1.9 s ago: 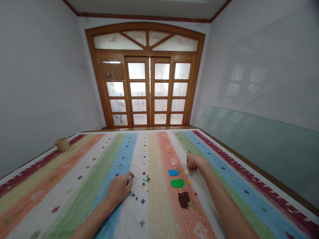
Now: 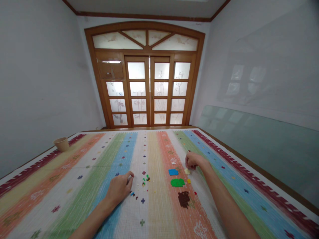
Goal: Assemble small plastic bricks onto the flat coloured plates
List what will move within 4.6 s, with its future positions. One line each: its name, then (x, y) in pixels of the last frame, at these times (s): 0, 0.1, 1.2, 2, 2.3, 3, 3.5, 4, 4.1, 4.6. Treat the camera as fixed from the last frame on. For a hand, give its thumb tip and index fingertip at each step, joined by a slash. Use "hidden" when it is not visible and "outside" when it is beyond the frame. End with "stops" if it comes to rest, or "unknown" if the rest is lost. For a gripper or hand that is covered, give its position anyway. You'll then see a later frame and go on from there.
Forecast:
small cream brick: hidden hidden hidden hidden hidden (153, 181) (151, 177) (151, 169) (151, 168) (153, 165)
right hand: (190, 169)/(189, 169) (191, 169)/(189, 170) (164, 172)/(161, 173) (158, 181)/(154, 180) (160, 181)/(153, 181) (158, 182)/(153, 182) (154, 177)/(151, 177) (151, 170)/(151, 170) (151, 170)/(151, 170) (153, 167)/(154, 167)

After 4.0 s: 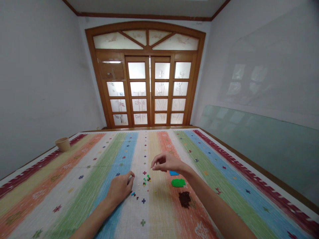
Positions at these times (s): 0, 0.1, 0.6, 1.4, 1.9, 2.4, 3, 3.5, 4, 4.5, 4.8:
small cream brick: (152, 169) (152, 169) (154, 165) (154, 163) (158, 168) (166, 159) (177, 160) (181, 167) (182, 168) hidden hidden
right hand: (152, 170)/(152, 170) (152, 171)/(152, 170) (154, 168)/(155, 167) (154, 165)/(155, 165) (157, 170)/(158, 169) (166, 160)/(167, 161) (179, 162)/(177, 162) (184, 170)/(183, 170) (185, 173)/(184, 172) stops

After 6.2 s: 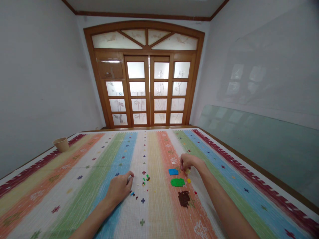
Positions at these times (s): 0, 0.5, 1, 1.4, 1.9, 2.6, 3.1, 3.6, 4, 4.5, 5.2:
small cream brick: hidden hidden hidden hidden hidden hidden (144, 184) (148, 176) (154, 172) (158, 166) (164, 153)
right hand: (185, 172)/(183, 171) (178, 168)/(176, 169) (153, 186)/(151, 182) (148, 189)/(145, 186) (147, 189)/(145, 187) (148, 189)/(145, 189) (146, 185)/(144, 184) (149, 177)/(148, 176) (152, 174)/(154, 173) (158, 168)/(160, 167) (166, 155)/(168, 156)

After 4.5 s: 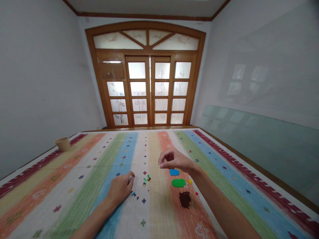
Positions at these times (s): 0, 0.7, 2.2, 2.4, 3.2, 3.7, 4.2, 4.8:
small cream brick: (159, 167) (165, 153) (174, 153) (175, 158) (182, 165) (182, 169) (182, 169) hidden
right hand: (159, 168)/(161, 167) (167, 155)/(169, 156) (173, 155)/(174, 156) (177, 158)/(176, 160) (185, 168)/(184, 169) (185, 171)/(185, 171) stops

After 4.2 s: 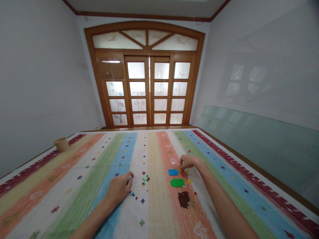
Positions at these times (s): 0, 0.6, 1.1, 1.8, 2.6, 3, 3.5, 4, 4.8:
right hand: (184, 171)/(184, 171) (185, 171)/(184, 171) (184, 168)/(182, 169) (185, 172)/(183, 171) (169, 168)/(168, 168) (155, 177)/(154, 176) (149, 185)/(143, 185) stops

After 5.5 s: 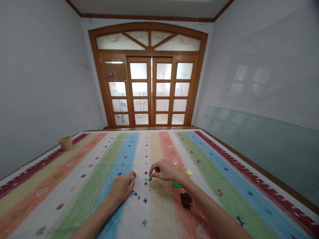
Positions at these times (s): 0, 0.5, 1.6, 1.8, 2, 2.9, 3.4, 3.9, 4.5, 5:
small cream brick: (150, 176) (152, 170) (161, 156) (161, 156) (162, 155) (164, 156) (160, 172) (159, 171) (172, 165) (180, 169)
right hand: (152, 176)/(149, 176) (152, 171)/(152, 172) (164, 160)/(165, 163) (164, 160)/(165, 163) (164, 159)/(166, 162) (166, 158)/(166, 160) (159, 172)/(159, 172) (159, 171)/(158, 172) (174, 164)/(172, 165) (183, 169)/(181, 170)

